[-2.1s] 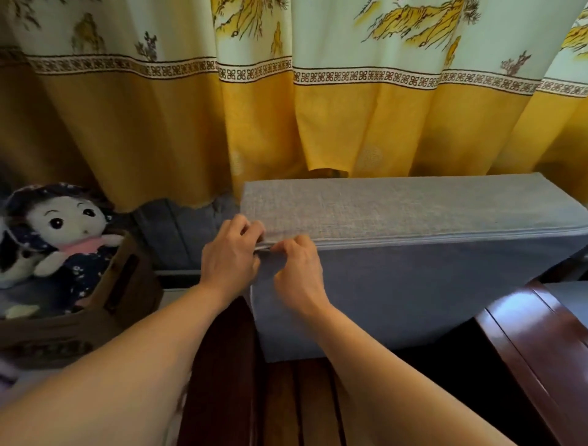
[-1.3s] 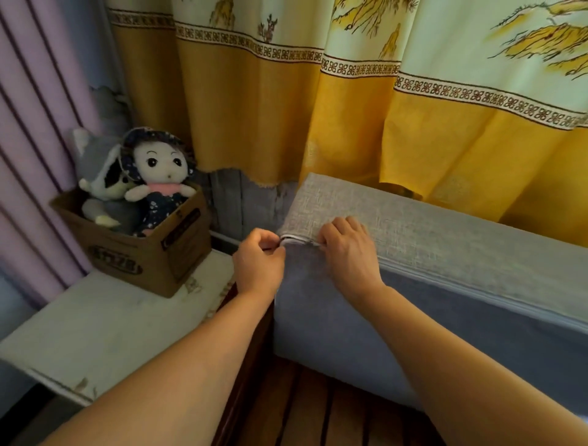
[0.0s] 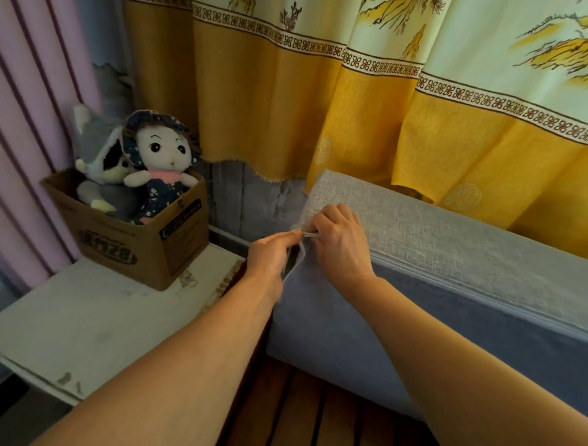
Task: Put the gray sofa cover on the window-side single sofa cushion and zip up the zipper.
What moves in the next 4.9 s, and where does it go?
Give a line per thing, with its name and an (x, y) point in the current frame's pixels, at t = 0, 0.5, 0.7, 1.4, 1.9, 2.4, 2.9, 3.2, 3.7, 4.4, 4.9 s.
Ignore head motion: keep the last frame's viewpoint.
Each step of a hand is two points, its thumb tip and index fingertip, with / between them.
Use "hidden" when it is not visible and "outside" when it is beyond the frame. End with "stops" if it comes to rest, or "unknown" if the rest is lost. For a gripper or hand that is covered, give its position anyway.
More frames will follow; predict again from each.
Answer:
square seat cushion in gray cover: (432, 303) (424, 307) (416, 310) (400, 302) (397, 297) (396, 300) (393, 303) (398, 301) (415, 304) (452, 307) (479, 386)
left hand: (300, 231)/(303, 230) (295, 239)/(297, 242) (296, 242)/(298, 245) (289, 269)/(291, 270) (286, 279)/(277, 291) (279, 306)/(274, 308) (276, 295)/(278, 294) (275, 294)/(279, 295) (306, 254)/(297, 244) (452, 304)/(482, 266) (449, 417)/(487, 386)
right hand: (311, 230)/(314, 235) (310, 237)/(307, 232) (306, 229)/(307, 231) (305, 241)/(298, 237) (302, 271)/(295, 243) (302, 268)/(293, 240) (304, 271)/(295, 242) (307, 272)/(298, 243) (319, 274)/(300, 237) (509, 321)/(532, 274) outside/(554, 423)

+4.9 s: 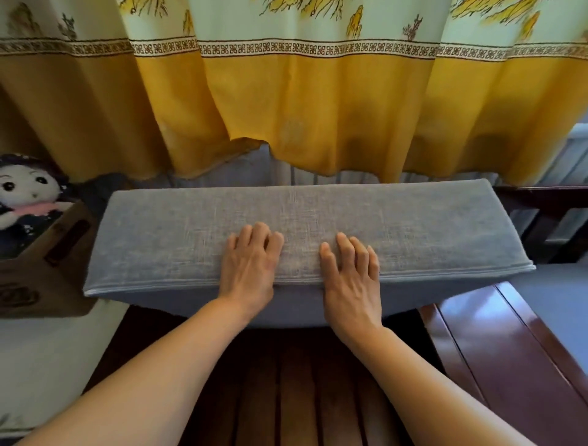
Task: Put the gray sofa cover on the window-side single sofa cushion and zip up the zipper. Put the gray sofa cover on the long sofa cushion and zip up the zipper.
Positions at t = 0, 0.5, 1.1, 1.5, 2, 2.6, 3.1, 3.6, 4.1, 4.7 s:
square seat cushion in gray cover: (303, 253) (303, 263) (305, 278) (318, 313) (318, 358) (308, 355) (304, 352) stops
left hand: (262, 275)/(274, 242) (285, 330)/(285, 258) (283, 379)/(284, 306) (284, 438)/(289, 371) outside outside outside outside outside unknown
right hand: (328, 289)/(327, 247) (356, 322)/(356, 264) (368, 368)/(369, 318) (377, 432)/(365, 383) outside outside outside outside outside outside

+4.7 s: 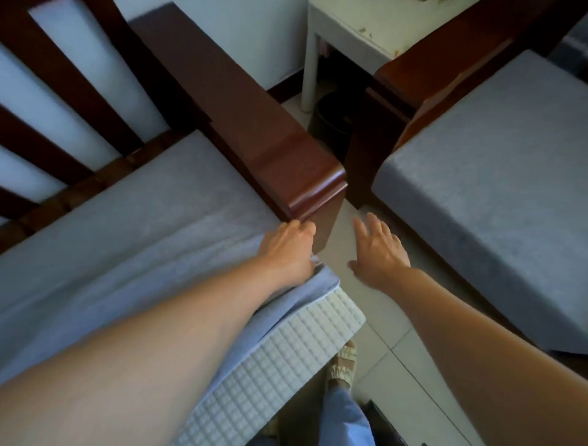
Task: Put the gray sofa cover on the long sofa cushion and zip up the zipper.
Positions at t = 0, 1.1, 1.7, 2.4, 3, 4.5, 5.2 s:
long gray sofa cushion cover: (119, 248) (213, 300) (233, 300) (164, 284) (169, 310) (257, 397) (267, 438)
left hand: (315, 257)/(311, 230) (340, 347)/(341, 330) (335, 335)/(335, 320) (305, 301)/(297, 282) (293, 292)/(278, 276) (347, 336)/(331, 327) (344, 333)/(344, 332)
right hand: (347, 259)/(354, 213) (352, 324)/(352, 319) (358, 320)/(347, 304) (332, 303)/(313, 270) (319, 272)/(283, 268) (355, 322)/(347, 312) (359, 314)/(367, 316)

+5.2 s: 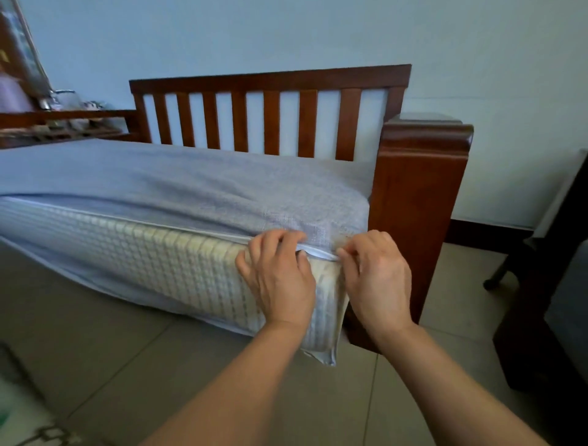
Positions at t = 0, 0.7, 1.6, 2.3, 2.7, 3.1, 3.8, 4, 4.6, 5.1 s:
long gray sofa cushion cover: (165, 184) (178, 197) (181, 230) (176, 230) (157, 226) (161, 231) (171, 233) (182, 235) (187, 236) (200, 235)
left hand: (304, 258)/(305, 242) (301, 307)/(301, 260) (269, 349)/(278, 353) (264, 369)/(273, 364) (226, 325)/(230, 304) (231, 316)/(223, 302) (257, 329)/(232, 336) (291, 341)/(281, 340) (289, 348)/(284, 336) (296, 351)/(293, 338)
right hand: (342, 251)/(347, 259) (328, 265)/(322, 265) (306, 363)/(300, 366) (302, 367)/(299, 373) (299, 327)/(291, 316) (275, 333)/(272, 323) (318, 363)/(314, 362) (338, 351)/(340, 347) (338, 350)/(331, 350) (339, 364)/(331, 364)

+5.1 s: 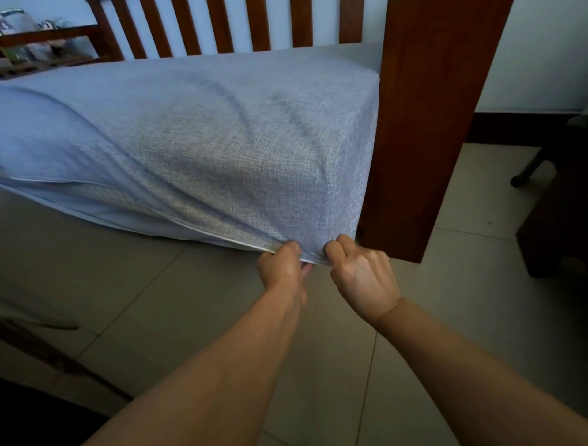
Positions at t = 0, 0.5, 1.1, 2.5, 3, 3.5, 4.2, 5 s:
long gray sofa cushion cover: (165, 129) (162, 127) (182, 130) (222, 122) (226, 124) (226, 123) (229, 112) (157, 124)
left hand: (299, 253)/(296, 242) (294, 262)/(291, 247) (348, 268)/(353, 273) (351, 237)/(364, 205) (351, 233)/(364, 200) (366, 217)/(370, 200) (364, 202)/(361, 200) (347, 238)/(352, 215)
right hand: (346, 258)/(337, 260) (340, 283)/(331, 270) (373, 251)/(366, 238) (363, 208)/(360, 195) (365, 203)/(356, 206) (368, 220)/(363, 229) (350, 250)/(346, 258) (349, 266)/(347, 245)

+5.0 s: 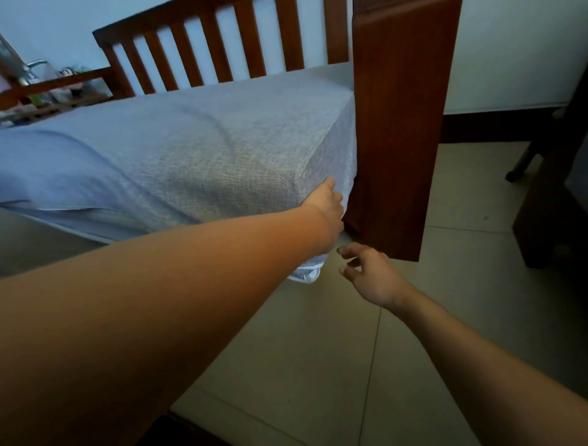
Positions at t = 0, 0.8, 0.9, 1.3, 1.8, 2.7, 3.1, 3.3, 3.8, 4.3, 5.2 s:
long gray sofa cushion cover: (161, 152) (104, 54) (92, 47) (108, 53) (117, 86) (137, 110) (160, 109) (164, 107) (149, 111) (135, 113) (84, 111)
left hand: (333, 238)/(338, 218) (246, 196)/(260, 131) (228, 185)/(250, 137) (205, 160)/(230, 141) (161, 140)/(186, 125) (151, 128)/(171, 113) (156, 119)/(177, 112) (161, 108)/(179, 100) (121, 124)/(146, 108) (62, 137)/(79, 138) (14, 157)/(31, 145)
right hand: (339, 264)/(337, 246) (290, 198)/(288, 123) (277, 184)/(272, 132) (241, 155)/(241, 139) (210, 132)/(206, 122) (176, 126)/(184, 109) (182, 125)/(186, 99) (174, 123)/(195, 102) (142, 126)/(164, 106) (80, 142)/(102, 137) (31, 154)/(39, 152)

